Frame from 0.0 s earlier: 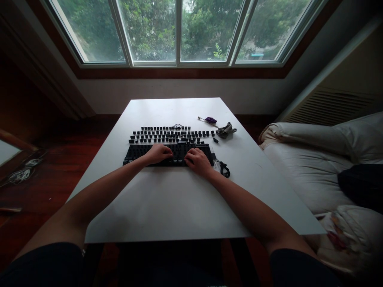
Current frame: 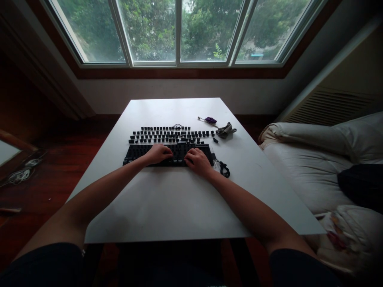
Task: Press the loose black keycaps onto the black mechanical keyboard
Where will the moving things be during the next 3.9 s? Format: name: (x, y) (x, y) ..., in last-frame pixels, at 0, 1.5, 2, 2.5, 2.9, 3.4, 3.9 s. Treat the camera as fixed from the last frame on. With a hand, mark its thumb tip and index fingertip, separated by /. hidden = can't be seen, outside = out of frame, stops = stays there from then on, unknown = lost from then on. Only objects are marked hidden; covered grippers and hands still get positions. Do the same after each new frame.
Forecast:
black keycap: (180, 143) (180, 143) (180, 143) (180, 143) (180, 143) (185, 139) (179, 152)
left hand: (172, 155)/(173, 157) (170, 157)/(171, 147) (171, 157)/(172, 146) (173, 149)/(176, 145) (183, 141)/(183, 140) (184, 140)/(184, 140) (178, 154)/(179, 155)

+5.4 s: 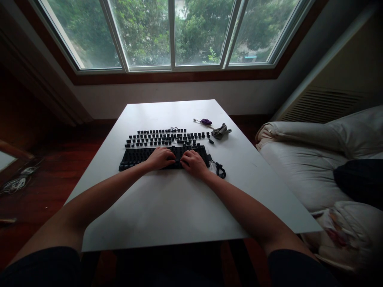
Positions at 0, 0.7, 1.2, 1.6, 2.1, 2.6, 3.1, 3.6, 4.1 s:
left hand: (175, 161)/(175, 160) (173, 159)/(174, 159) (172, 159)/(173, 159) (173, 160)/(174, 159) (173, 161)/(173, 158) (170, 159)/(168, 157) (170, 159)/(169, 155) (171, 144)/(175, 146) (174, 145)/(175, 146)
right hand: (181, 162)/(182, 163) (181, 162)/(181, 163) (181, 162)/(181, 163) (181, 162)/(181, 163) (179, 166)/(174, 160) stops

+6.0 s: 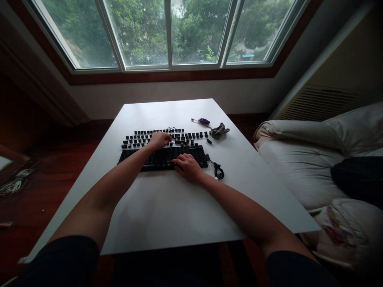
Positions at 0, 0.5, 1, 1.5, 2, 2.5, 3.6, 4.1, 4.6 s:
black keycap: (170, 141) (172, 142) (173, 144) (173, 145) (174, 146) (174, 149) (169, 140) (172, 141) (172, 142)
left hand: (169, 141)/(171, 142) (171, 145)/(174, 144) (172, 145)/(174, 145) (170, 147)/(175, 145) (173, 148)/(177, 145) (175, 152)/(175, 148) (169, 141)/(171, 136) (173, 143)/(174, 141) (173, 145)/(173, 142)

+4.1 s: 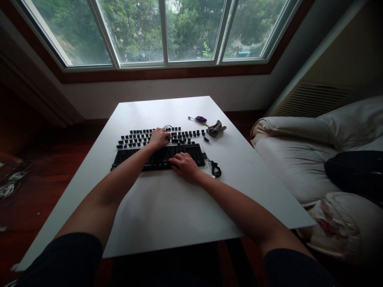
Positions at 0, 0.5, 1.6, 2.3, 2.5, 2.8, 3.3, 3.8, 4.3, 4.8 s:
black keycap: hidden hidden hidden (175, 144) (175, 144) (174, 143) (174, 143) (174, 158) stops
left hand: (168, 142)/(170, 140) (169, 144)/(169, 141) (170, 140)/(170, 140) (167, 170)/(166, 153) (166, 170)/(165, 153) (165, 170)/(164, 154) (163, 170)/(165, 156) (162, 170)/(165, 162) stops
right hand: (172, 167)/(168, 161) (172, 166)/(168, 161) (172, 166)/(169, 162) (179, 144)/(178, 143) (175, 146)/(175, 143) (176, 146)/(175, 144) (174, 144)/(175, 144) (176, 161)/(175, 160) stops

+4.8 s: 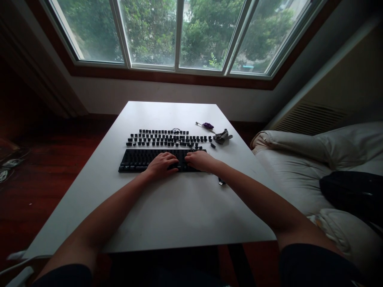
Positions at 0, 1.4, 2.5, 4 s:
black keycap: hidden (191, 147) (191, 145) (194, 161)
right hand: (189, 164)/(188, 164) (196, 154)/(194, 155) (192, 148)/(190, 145) (197, 163)/(197, 163)

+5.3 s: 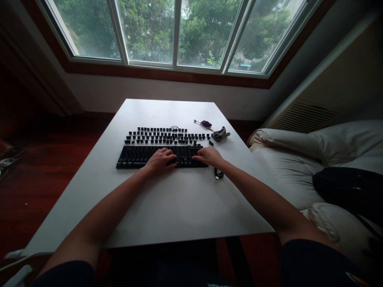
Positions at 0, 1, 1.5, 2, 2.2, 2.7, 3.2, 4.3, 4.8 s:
black keycap: (195, 143) (194, 143) (198, 150) (196, 159) (196, 159) (197, 158) (194, 160) hidden hidden
black keycap: hidden hidden hidden (202, 137) (202, 137) (202, 137) (202, 137) (199, 142) (198, 144)
right hand: (193, 157)/(203, 160) (195, 145)/(196, 143) (200, 154)/(199, 152) (198, 161)/(197, 160) (198, 161)/(199, 162) (196, 156)/(210, 164) (194, 160)/(208, 165) (199, 145)/(199, 143) (200, 145)/(198, 145)

